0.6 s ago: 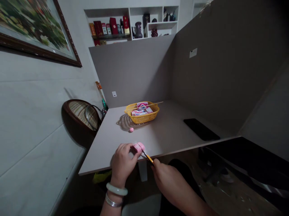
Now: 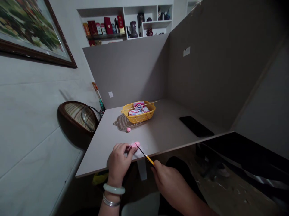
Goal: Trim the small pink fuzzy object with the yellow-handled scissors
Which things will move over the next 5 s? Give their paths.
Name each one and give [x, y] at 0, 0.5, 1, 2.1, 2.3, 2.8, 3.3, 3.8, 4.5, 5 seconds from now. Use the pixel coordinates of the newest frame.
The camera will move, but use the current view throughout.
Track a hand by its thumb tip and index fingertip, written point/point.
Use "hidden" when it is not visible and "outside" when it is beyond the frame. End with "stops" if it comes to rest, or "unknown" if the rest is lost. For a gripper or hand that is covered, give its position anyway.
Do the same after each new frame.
yellow-handled cutting tool: [149, 158] [147, 155] [143, 152] [144, 152] [144, 152] [145, 153] [142, 151] [141, 150] [146, 156] [144, 152]
right hand: [156, 169]/[155, 176] [154, 164]/[153, 170] [149, 160]/[149, 166] [156, 166]/[149, 166] [156, 166]/[150, 167] [156, 165]/[150, 165] [155, 163]/[144, 151] [154, 161]/[143, 151] [158, 168]/[146, 155] [156, 166]/[145, 153]

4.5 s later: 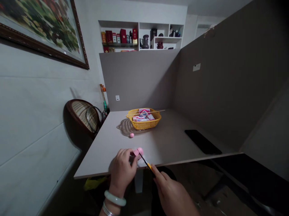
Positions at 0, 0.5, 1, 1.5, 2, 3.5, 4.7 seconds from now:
yellow-handled cutting tool: [148, 165] [146, 161] [144, 158] [142, 157] [143, 158] [149, 166] [154, 168]
left hand: [136, 154]/[135, 155] [136, 154]/[134, 154] [137, 155]/[134, 155] [138, 155]/[135, 154] [138, 155]/[134, 154] [137, 155]/[134, 154] [138, 157]/[140, 150]
right hand: [160, 180]/[149, 165] [159, 178]/[148, 162] [158, 174]/[146, 159] [157, 174]/[146, 158] [156, 176]/[145, 159] [162, 184]/[149, 166] [167, 186]/[156, 169]

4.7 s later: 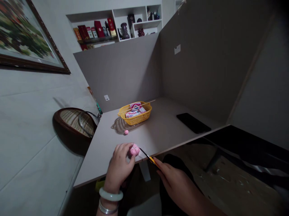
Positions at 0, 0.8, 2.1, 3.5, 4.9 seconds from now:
yellow-handled cutting tool: [151, 159] [151, 159] [144, 159] stops
left hand: [134, 153]/[135, 145] [136, 151]/[132, 148] [135, 152]/[132, 151] stops
right hand: [164, 172]/[152, 160] [161, 172]/[151, 161] [155, 171]/[144, 159] stops

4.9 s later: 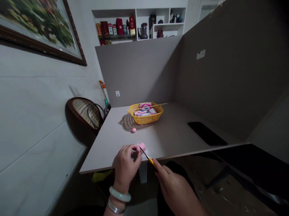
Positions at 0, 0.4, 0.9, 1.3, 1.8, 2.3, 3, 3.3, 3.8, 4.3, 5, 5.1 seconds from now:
yellow-handled cutting tool: [150, 160] [150, 161] [147, 155] [151, 159] [147, 155] [147, 155] [154, 163] [147, 154] [150, 158] [152, 160] [145, 152] [147, 155]
right hand: [162, 174]/[151, 159] [162, 174]/[151, 159] [159, 170]/[148, 155] [163, 174]/[151, 160] [160, 169]/[148, 156] [159, 167]/[147, 155] [163, 173]/[151, 161] [158, 168]/[148, 155] [160, 170]/[148, 158] [161, 171]/[149, 159] [156, 163]/[145, 152] [158, 166]/[146, 155]

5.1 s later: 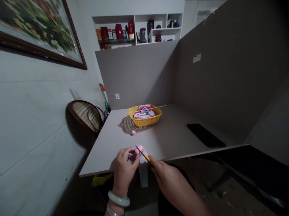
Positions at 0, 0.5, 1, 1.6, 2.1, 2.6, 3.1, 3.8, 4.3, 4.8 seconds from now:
yellow-handled cutting tool: [146, 157] [149, 161] [150, 162] [149, 159] [145, 157] [145, 156] [147, 158] [149, 158] [149, 160] [150, 162]
right hand: [157, 169]/[145, 158] [159, 174]/[148, 161] [159, 174]/[149, 162] [158, 171]/[148, 161] [154, 169]/[145, 158] [153, 168]/[143, 156] [153, 169]/[143, 157] [154, 170]/[146, 157] [156, 172]/[148, 160] [158, 174]/[149, 163]

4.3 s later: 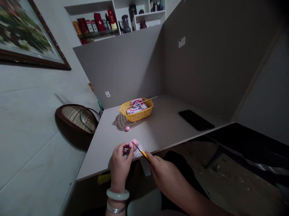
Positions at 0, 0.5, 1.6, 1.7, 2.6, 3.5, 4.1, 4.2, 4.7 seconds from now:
yellow-handled cutting tool: [143, 153] [144, 155] [138, 150] [144, 154] [144, 156] [146, 157] [140, 150] [138, 149] [141, 152]
right hand: [151, 164]/[143, 154] [153, 165]/[144, 156] [148, 159]/[138, 151] [150, 163]/[141, 155] [153, 166]/[143, 158] [153, 165]/[143, 157] [149, 160]/[139, 153] [147, 159]/[138, 152] [150, 160]/[140, 154]

